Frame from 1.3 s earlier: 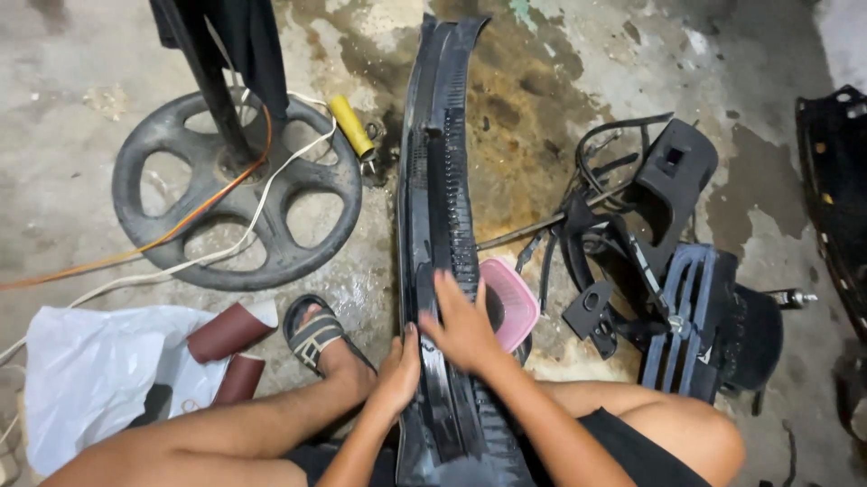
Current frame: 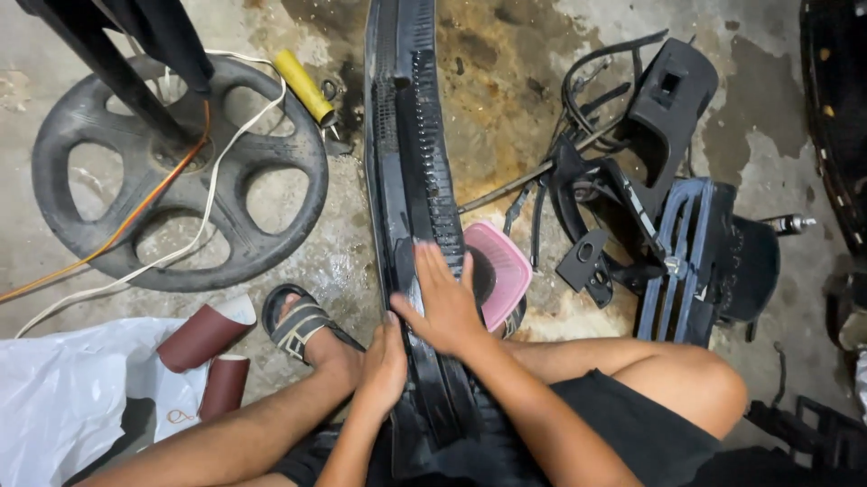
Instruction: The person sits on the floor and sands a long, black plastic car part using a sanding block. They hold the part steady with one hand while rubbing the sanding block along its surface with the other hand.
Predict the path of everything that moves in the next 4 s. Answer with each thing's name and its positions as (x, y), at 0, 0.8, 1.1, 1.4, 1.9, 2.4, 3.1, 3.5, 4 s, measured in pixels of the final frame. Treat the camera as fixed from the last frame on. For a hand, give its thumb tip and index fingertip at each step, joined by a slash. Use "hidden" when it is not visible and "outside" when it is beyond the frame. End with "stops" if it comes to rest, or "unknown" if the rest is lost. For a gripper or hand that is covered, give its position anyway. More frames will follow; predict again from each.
left hand: (386, 313)/(395, 317) (370, 320)/(374, 314) (376, 322)/(386, 317) (376, 325)/(370, 324) (375, 333)/(367, 325) (376, 328)/(370, 324) (385, 318)/(389, 314) (386, 319)/(400, 322) (389, 321)/(402, 326)
right hand: (396, 305)/(420, 253) (400, 292)/(421, 249) (433, 439)/(445, 375) (403, 302)/(422, 253) (402, 322)/(426, 267) (417, 371)/(434, 311) (438, 267)/(493, 224) (446, 300)/(498, 256) (450, 322)/(499, 273)

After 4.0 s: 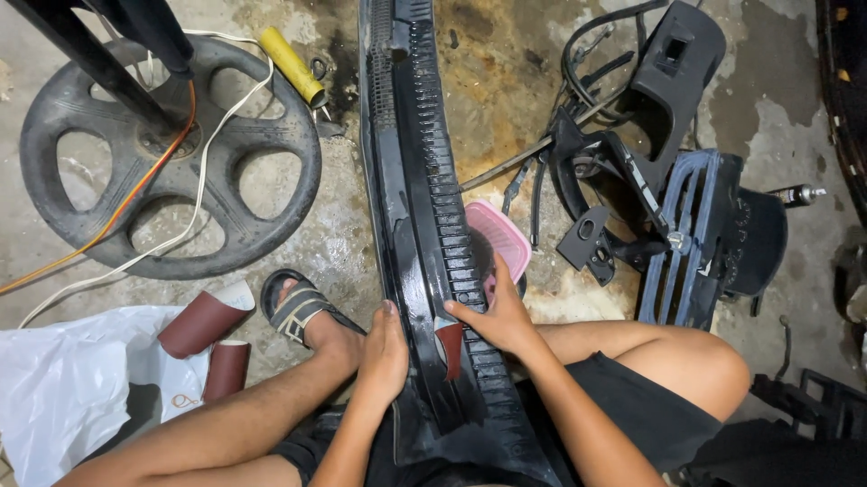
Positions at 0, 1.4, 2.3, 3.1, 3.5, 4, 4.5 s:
small red-brown sandpaper piece: (450, 349) (450, 345) (448, 319) (453, 336) (453, 339) (459, 331) (472, 341)
left hand: (385, 304)/(401, 309) (385, 300)/(398, 307) (416, 318)/(420, 310) (438, 335)/(423, 331) (435, 328)/(432, 326) (437, 334)/(429, 345) (441, 330)/(440, 334)
right hand: (447, 303)/(497, 253) (452, 370)/(454, 335) (467, 324)/(456, 294) (452, 342)/(442, 311) (452, 359)/(444, 309) (447, 352)/(447, 328) (469, 349)/(483, 346)

